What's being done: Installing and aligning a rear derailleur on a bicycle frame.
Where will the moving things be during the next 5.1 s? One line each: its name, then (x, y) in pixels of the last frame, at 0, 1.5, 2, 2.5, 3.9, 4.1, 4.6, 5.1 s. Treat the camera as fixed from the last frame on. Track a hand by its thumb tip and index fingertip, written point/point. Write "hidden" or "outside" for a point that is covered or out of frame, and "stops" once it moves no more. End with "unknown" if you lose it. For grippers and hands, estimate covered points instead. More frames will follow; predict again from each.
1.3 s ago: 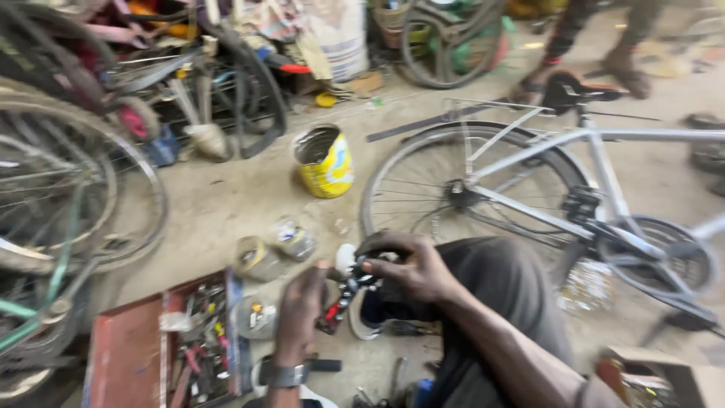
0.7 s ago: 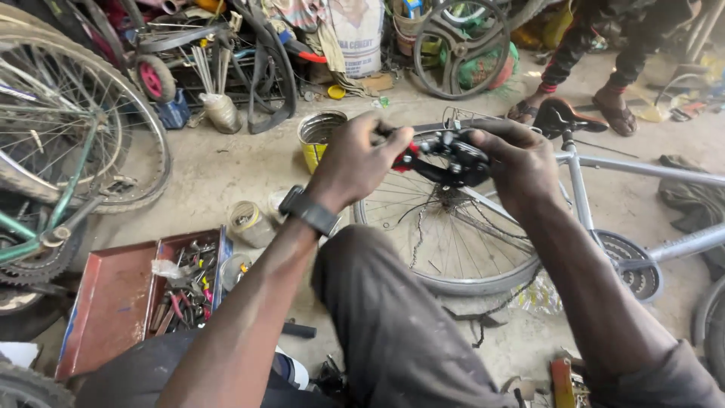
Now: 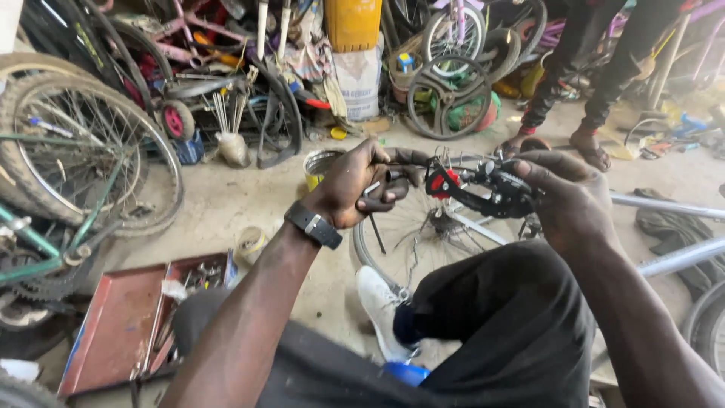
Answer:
black rear derailleur with red pulley: (485, 188) (338, 195) (368, 174) (395, 156) (453, 191) (451, 191) (431, 198) (434, 210)
silver hex key: hidden hidden hidden hidden hidden (432, 220) (481, 212) (465, 219)
left hand: (388, 157)/(428, 161) (237, 265)/(234, 265) (230, 277)/(223, 282) (319, 154)/(317, 146) (453, 176)/(449, 179) (446, 174)/(442, 177) (431, 186)/(425, 189) (435, 202)/(434, 202)
right hand: (516, 169)/(522, 160) (351, 174)/(353, 169) unknown

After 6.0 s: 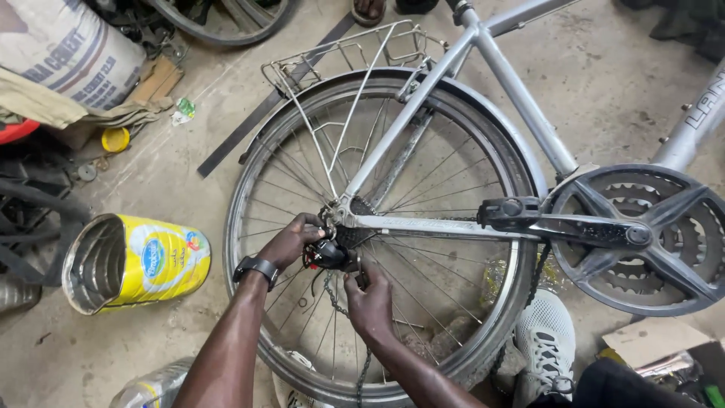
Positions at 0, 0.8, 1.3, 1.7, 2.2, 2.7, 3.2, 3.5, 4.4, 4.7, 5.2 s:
black rear derailleur with red pulley: (330, 254) (326, 255) (322, 255) (325, 252) (324, 254) (326, 256) (325, 255) (323, 254) (320, 258) (310, 256) (310, 257)
silver hex key: (359, 264) (373, 236) (340, 231) (312, 226) hidden hidden hidden hidden hidden hidden hidden
left hand: (323, 233)/(322, 227) (328, 241)/(326, 231) (324, 242)/(323, 234) (324, 238)/(323, 231) (316, 246)/(320, 237) (319, 243)/(321, 234) (322, 241)/(323, 233) (321, 244)/(323, 236) (321, 259)/(343, 272) (321, 246)/(321, 254) (317, 246)/(317, 255)
right hand: (349, 277)/(354, 256) (365, 254)/(366, 253) (302, 221)/(313, 218) (313, 226)/(315, 223) (316, 237)/(322, 237) (317, 233)/(316, 239) (336, 239)/(339, 233) (324, 234)/(325, 228) (338, 241)/(326, 245) (340, 241)/(328, 249) (329, 237)/(316, 244)

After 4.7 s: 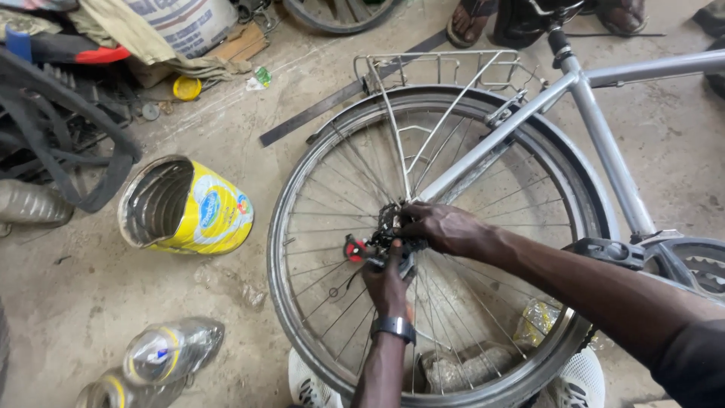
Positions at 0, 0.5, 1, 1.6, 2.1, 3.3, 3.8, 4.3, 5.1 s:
silver hex key: hidden hidden (399, 238) (403, 235) hidden (416, 240) (414, 240) stops
right hand: (414, 241)/(398, 246) (405, 234)/(389, 238) (395, 235)/(385, 235) (403, 232)/(386, 231) (404, 237)/(396, 237) (397, 237)/(391, 232) stops

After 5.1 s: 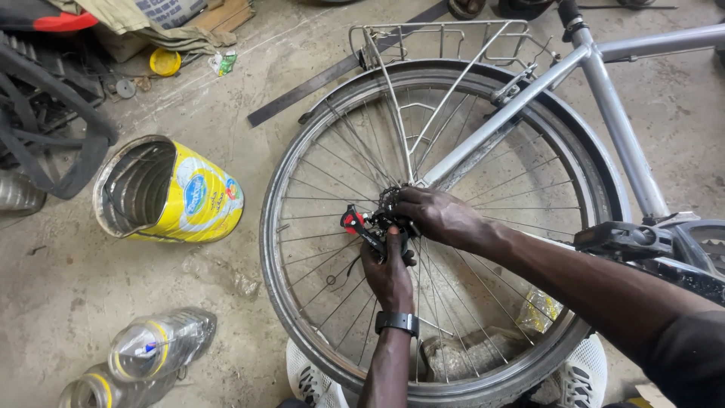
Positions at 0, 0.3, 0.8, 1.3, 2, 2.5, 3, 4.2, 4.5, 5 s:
silver hex key: (415, 228) (415, 225) (415, 224) (414, 225) (417, 220) (415, 224) (411, 207) (396, 208) (394, 209) (406, 222)
left hand: (393, 226)/(379, 234) (391, 226)/(381, 233) (390, 226)/(379, 232) (392, 227)/(377, 233) (391, 226)/(374, 231) (390, 227)/(373, 233) (390, 226)/(374, 231) (375, 217)/(383, 235) (375, 213)/(386, 235) (390, 221)/(388, 233)
right hand: (402, 221)/(390, 219) (403, 222)/(387, 216) (405, 224)/(390, 221) (406, 222)/(386, 217) (398, 225)/(395, 219) (402, 225)/(388, 218) (406, 210)/(397, 202) (395, 214)/(391, 211) (395, 214)/(391, 209) (406, 215)/(392, 217)

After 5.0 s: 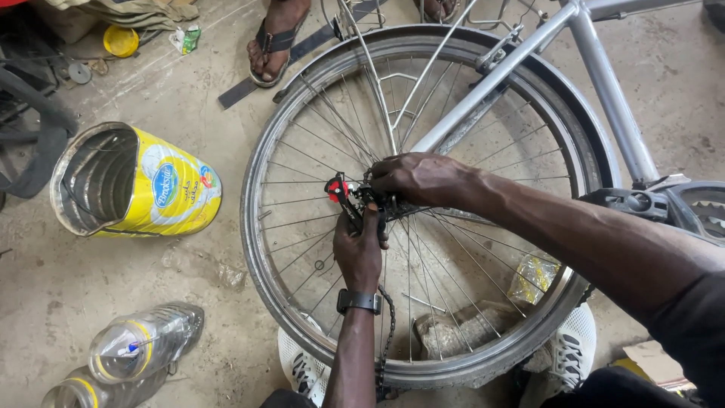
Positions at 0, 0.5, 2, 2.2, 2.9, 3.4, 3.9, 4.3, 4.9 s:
silver hex key: (393, 202) (390, 205) (406, 208) (405, 209) (400, 193) (399, 194) (397, 195) (391, 191) (384, 185)
left hand: (375, 202)/(374, 215) (377, 208)/(360, 204) (374, 211)/(353, 205) (376, 209)/(355, 202) (375, 210)/(360, 204) (374, 211)/(363, 206) (374, 211)/(362, 207) (374, 211)/(361, 205) (379, 214)/(368, 222)
right hand: (392, 195)/(378, 197) (391, 200)/(375, 197) (383, 205)/(381, 200) (384, 207)/(385, 201) (382, 191)/(377, 193) (385, 199)/(383, 201) (385, 196)/(384, 198) (380, 201)/(385, 202) (381, 186)/(380, 186)

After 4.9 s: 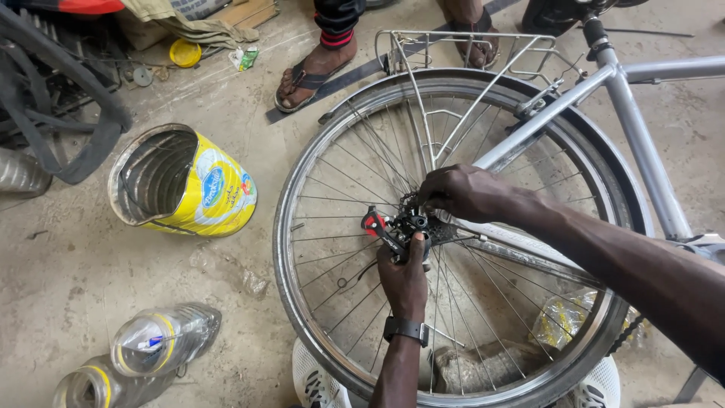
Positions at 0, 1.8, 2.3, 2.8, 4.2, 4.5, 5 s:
silver hex key: (428, 207) hidden hidden hidden outside outside outside

